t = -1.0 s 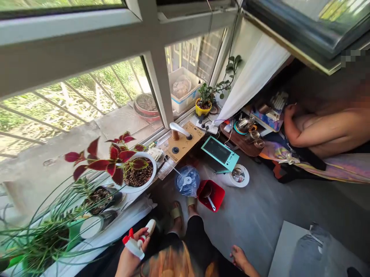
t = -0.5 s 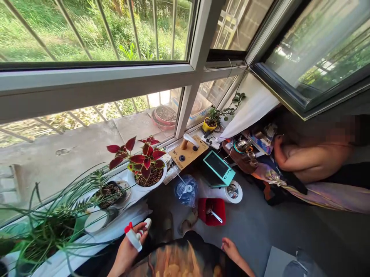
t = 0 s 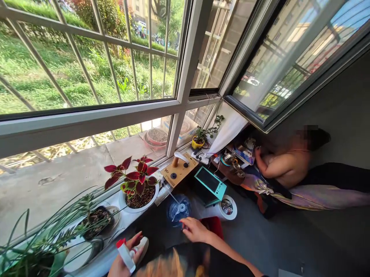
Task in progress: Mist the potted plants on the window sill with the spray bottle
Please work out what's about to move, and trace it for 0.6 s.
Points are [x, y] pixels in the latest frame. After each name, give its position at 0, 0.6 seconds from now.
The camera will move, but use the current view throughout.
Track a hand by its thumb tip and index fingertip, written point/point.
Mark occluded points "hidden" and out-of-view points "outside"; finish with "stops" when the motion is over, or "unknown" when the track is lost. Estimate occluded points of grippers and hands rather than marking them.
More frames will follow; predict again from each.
white spray bottle with red trigger: [132, 254] [185, 195]
left hand: [140, 245]/[144, 234] [199, 196]/[194, 190]
right hand: [185, 233]/[178, 224] [183, 206]/[179, 187]

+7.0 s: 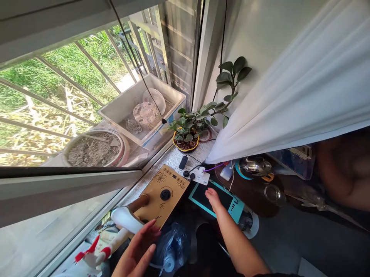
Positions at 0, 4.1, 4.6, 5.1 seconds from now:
green plant in yellow pot: [186, 138] [184, 154] [175, 176] [151, 229]
left hand: [153, 242]/[153, 222] [183, 168]/[178, 157] [175, 195]/[166, 178] [152, 251]/[142, 218]
right hand: [204, 190]/[207, 189] [195, 157]/[196, 155] [189, 169]/[190, 168] [177, 199]/[180, 196]

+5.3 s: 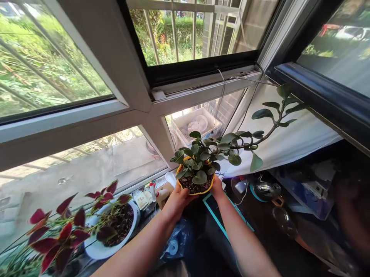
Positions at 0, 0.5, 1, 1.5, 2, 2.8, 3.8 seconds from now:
green plant in yellow pot: [195, 177] [171, 214] outside outside outside outside outside
left hand: [193, 190]/[189, 179] [151, 255]/[153, 218] outside outside outside outside outside
right hand: [205, 180]/[206, 179] [185, 211]/[186, 204] [129, 271]/[133, 255] outside/[106, 270] outside/[106, 259] outside/[106, 258] outside

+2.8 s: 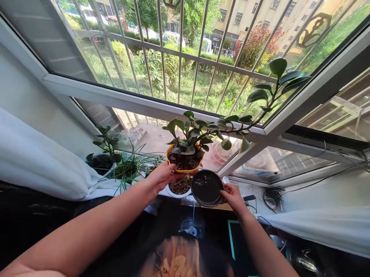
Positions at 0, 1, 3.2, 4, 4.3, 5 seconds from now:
green plant in yellow pot: [185, 158] [183, 162] [212, 181] [239, 190] [268, 192] [276, 184]
black plant saucer: [208, 189] [210, 173] [205, 200] hidden hidden hidden
left hand: [179, 169]/[181, 160] [183, 174]/[182, 164] [200, 191]/[203, 183] [229, 195]/[229, 185] [255, 197]/[255, 191] [269, 188]/[266, 183]
right hand: [218, 190]/[220, 188] [225, 172]/[224, 170] [213, 194]/[211, 193] [237, 200]/[235, 196] unknown

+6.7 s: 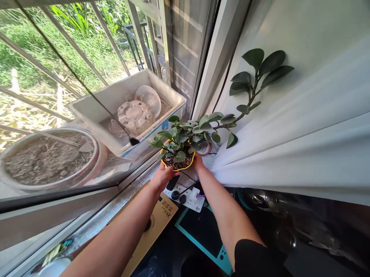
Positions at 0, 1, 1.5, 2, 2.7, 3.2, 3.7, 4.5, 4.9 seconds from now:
loose green leaf: hidden hidden hidden hidden [191, 177] [158, 245] [153, 232] hidden hidden
left hand: [176, 168]/[171, 161] [180, 164]/[173, 162] [176, 179]/[159, 173] [161, 223]/[149, 207] unknown

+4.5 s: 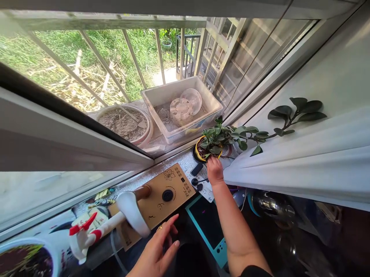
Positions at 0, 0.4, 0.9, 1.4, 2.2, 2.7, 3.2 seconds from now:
left hand: [175, 238]/[177, 215] [167, 254]/[174, 225] [168, 248]/[173, 223] [168, 243]/[173, 221] [165, 241]/[170, 220] [167, 242]/[172, 221] [169, 241]/[173, 221]

